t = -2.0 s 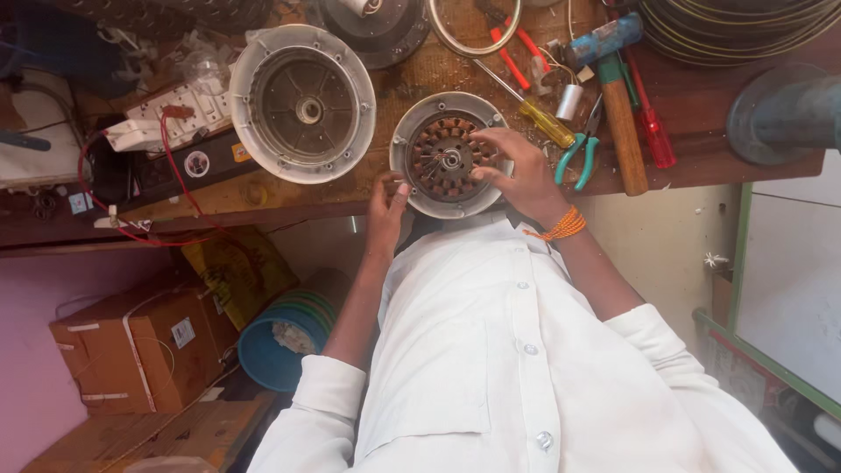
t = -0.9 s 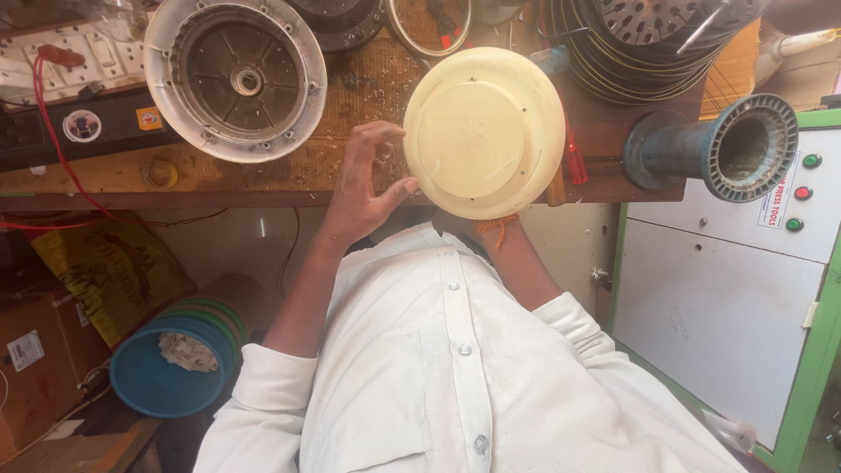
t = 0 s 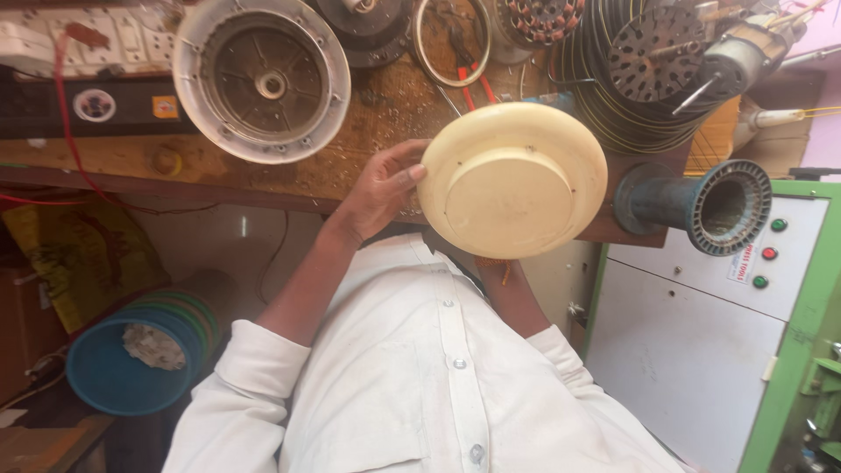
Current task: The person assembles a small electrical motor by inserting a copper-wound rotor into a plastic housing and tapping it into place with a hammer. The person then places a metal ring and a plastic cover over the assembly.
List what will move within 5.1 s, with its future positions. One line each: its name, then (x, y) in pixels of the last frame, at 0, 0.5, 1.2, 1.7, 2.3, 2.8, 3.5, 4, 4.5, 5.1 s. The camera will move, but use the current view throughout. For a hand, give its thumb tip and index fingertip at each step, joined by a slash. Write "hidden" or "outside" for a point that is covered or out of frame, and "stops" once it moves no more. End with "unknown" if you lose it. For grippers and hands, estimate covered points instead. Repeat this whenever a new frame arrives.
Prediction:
cream motor housing with copper-wound rotor: (513, 180) (450, 195) (410, 176) (502, 171) (453, 184) (452, 168) (431, 169) (439, 162) (440, 156) (430, 154)
blue-headed hammer with wooden handle: (555, 101) (555, 101) (555, 101) (555, 101) (555, 101) (555, 101) (555, 101) (536, 112) (566, 155) (511, 198)
left hand: (421, 171)/(441, 147) (365, 204)/(379, 202) (355, 204)/(367, 182) (469, 236)/(452, 144) (423, 200)/(445, 148) (432, 211)/(401, 152) (380, 206)/(383, 192) (407, 132)/(430, 134) (395, 122)/(432, 133) (446, 141)/(435, 162)
right hand: (503, 170)/(476, 176) (498, 152)/(472, 159) (447, 144)/(439, 144) (523, 151)/(503, 152) (522, 153)/(515, 151) (495, 144)/(495, 140) (475, 165)/(476, 141) (528, 142)/(578, 105) (555, 194)/(609, 126) (503, 214)/(542, 171)

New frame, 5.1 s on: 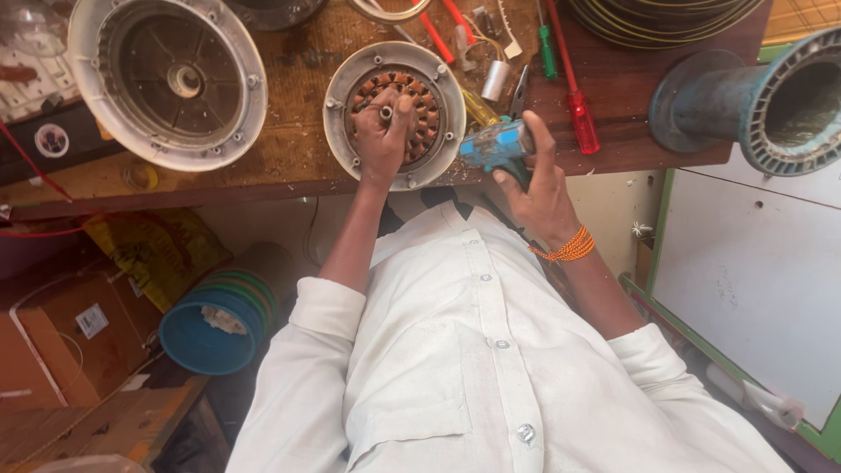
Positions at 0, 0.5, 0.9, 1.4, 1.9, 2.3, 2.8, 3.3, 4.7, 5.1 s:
cream motor housing with copper-wound rotor: (394, 116) (404, 113) (410, 110) (414, 106) (419, 96) (417, 90) (412, 96) (405, 109) (403, 120) (417, 126)
blue-headed hammer with wooden handle: (499, 150) (495, 148) (493, 169) (498, 169) (498, 178) (745, 331) (637, 210) (524, 197) (818, 252) (525, 201)
left hand: (407, 96)/(405, 121) (413, 92)/(420, 98) (449, 124)/(446, 129) (430, 75)/(422, 107) (440, 63)/(422, 100) (450, 77)/(438, 99) (421, 60)/(417, 102) (423, 87)/(413, 114) (422, 83)/(422, 115) (426, 93)/(423, 132)
right hand: (495, 169)/(531, 108) (490, 175)/(511, 130) (496, 187)/(510, 149) (500, 189)/(522, 157) (495, 196)/(521, 162) (656, 300)/(667, 260) (602, 231)/(689, 189) (514, 213)/(549, 157) (590, 207)/(635, 152) (522, 223)/(557, 169)

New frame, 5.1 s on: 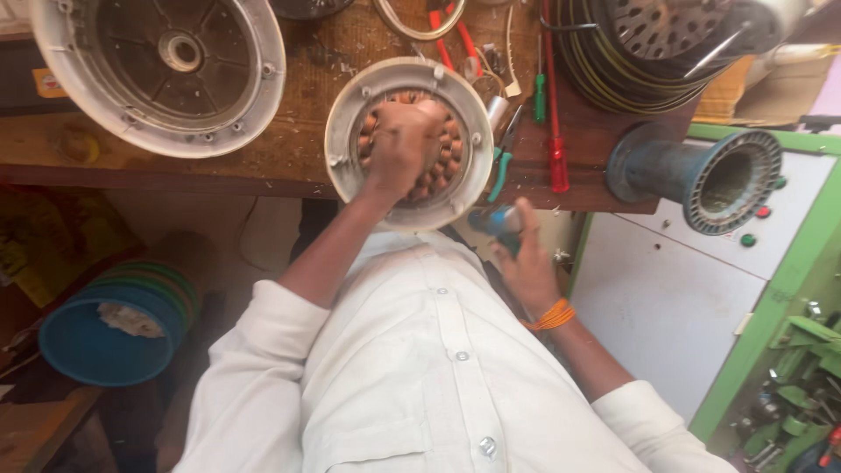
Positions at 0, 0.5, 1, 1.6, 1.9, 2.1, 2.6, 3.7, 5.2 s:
cream motor housing with copper-wound rotor: (409, 145) (402, 171) (388, 113) (373, 107) (397, 146) (380, 138) (391, 130) (401, 124) (408, 148)
blue-headed hammer with wooden handle: (498, 225) (482, 240) (492, 194) (474, 190) (514, 222) (530, 223) (520, 236) (688, 333) (529, 230)
left hand: (423, 114)/(413, 151) (442, 126)/(431, 142) (443, 125)/(432, 151) (426, 104)/(426, 142) (387, 106)/(412, 153) (376, 103)/(402, 129) (432, 142)/(416, 133) (441, 97)/(433, 132) (443, 112)/(440, 149)
right hand: (493, 245)/(528, 197) (491, 239)/(513, 187) (503, 245)/(521, 209) (487, 236)/(509, 181) (509, 239)/(548, 193) (519, 242)/(562, 199) (510, 253)/(525, 232) (565, 263)/(567, 243) (524, 253)/(528, 251)

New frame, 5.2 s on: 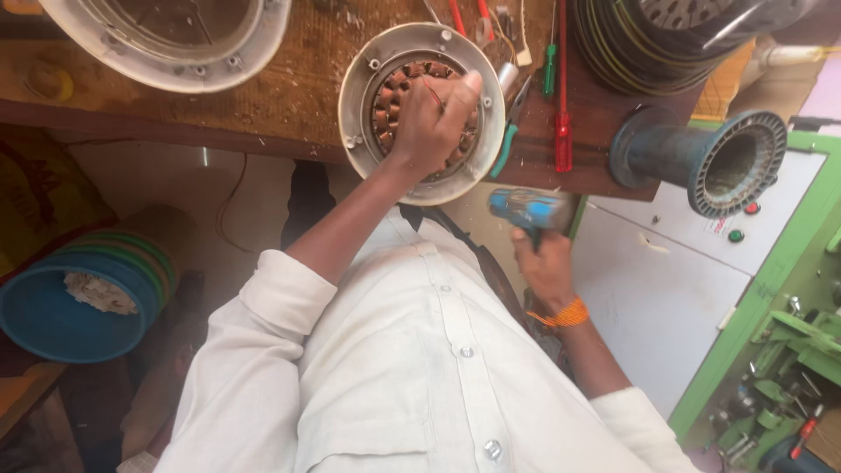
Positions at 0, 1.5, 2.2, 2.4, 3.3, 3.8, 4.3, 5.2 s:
cream motor housing with copper-wound rotor: (420, 113) (418, 98) (401, 75) (410, 113) (398, 102) (403, 92) (403, 71) (401, 94)
blue-headed hammer with wooden handle: (530, 213) (740, 318) (504, 167) (515, 213) (520, 211) (490, 170) (490, 183) (621, 193)
left hand: (463, 77)/(453, 118) (452, 54)/(456, 82) (465, 85)/(454, 115) (421, 49)/(434, 101) (443, 102)/(433, 109) (438, 74)/(424, 112) (464, 77)/(451, 103) (437, 50)/(445, 77)
right hand: (523, 235)/(526, 234) (578, 221)/(588, 206) (519, 227)/(526, 218) (510, 228)/(518, 228) (512, 224)/(515, 227) (486, 188)/(494, 177) (491, 215)/(511, 194) (583, 232)/(584, 223)

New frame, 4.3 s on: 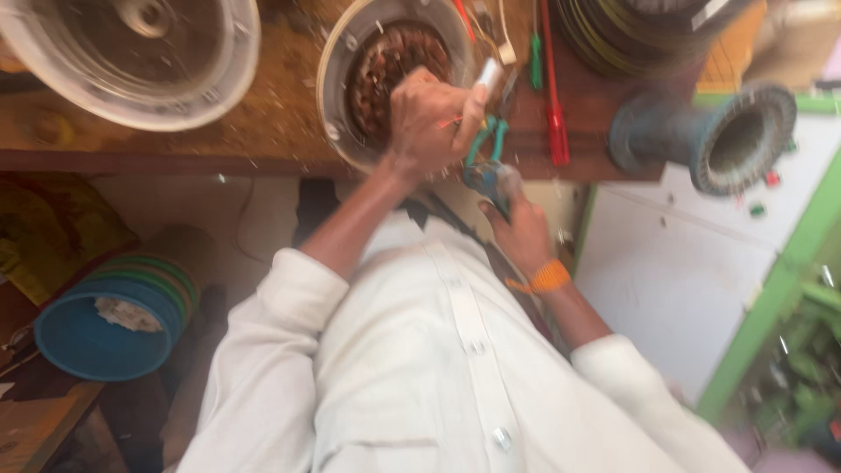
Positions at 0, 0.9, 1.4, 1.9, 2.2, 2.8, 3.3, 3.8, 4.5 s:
cream motor housing with copper-wound rotor: (397, 81) (397, 103) (405, 109) (406, 147) (394, 97) (403, 96) (399, 91) (417, 117) (384, 92)
blue-headed hammer with wooden handle: (494, 184) (627, 190) (550, 202) (514, 235) outside outside (600, 173) (518, 211) (526, 222)
left hand: (457, 83)/(447, 109) (430, 58)/(441, 83) (434, 65)/(445, 73) (414, 54)/(444, 88) (436, 33)/(433, 90) (437, 34)/(438, 82) (426, 35)/(431, 96) (428, 61)/(444, 94) (423, 93)/(415, 61)
right hand: (496, 216)/(516, 194) (589, 231)/(590, 221) (548, 220)/(548, 219) (506, 208)/(525, 186) (687, 218)/(689, 182) (695, 244)/(662, 215) (590, 212)/(590, 216) (506, 223)/(514, 216) (519, 232)/(516, 245)

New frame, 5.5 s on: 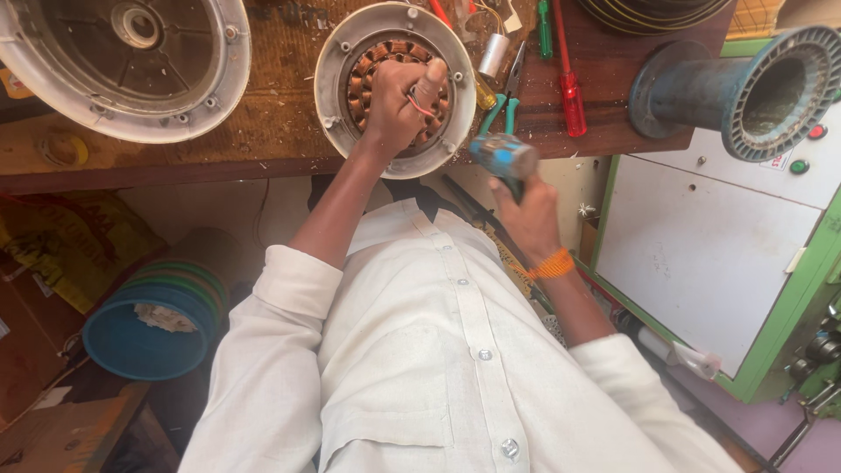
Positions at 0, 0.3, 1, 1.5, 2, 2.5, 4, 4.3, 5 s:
cream motor housing with copper-wound rotor: (396, 89) (410, 92) (393, 83) (398, 87) (392, 103) (373, 92) (397, 72) (371, 62) (407, 142)
blue-headed hammer with wooden handle: (505, 160) (736, 325) (487, 179) (662, 258) (536, 156) (532, 176) (603, 180) (482, 153) (500, 220)
left hand: (437, 67)/(428, 105) (460, 66)/(452, 94) (435, 80)/(443, 101) (420, 44)/(423, 97) (378, 57)/(405, 99) (394, 81)/(398, 79) (440, 50)/(424, 84) (463, 65)/(441, 92) (461, 53)/(457, 92)
right hand: (499, 185)/(510, 169) (579, 229)/(585, 224) (504, 208)/(521, 191) (576, 206)/(583, 191) (522, 177)/(528, 185) (519, 190)/(523, 195) (571, 209)/(569, 178) (482, 201)/(502, 180) (498, 206)/(511, 190)

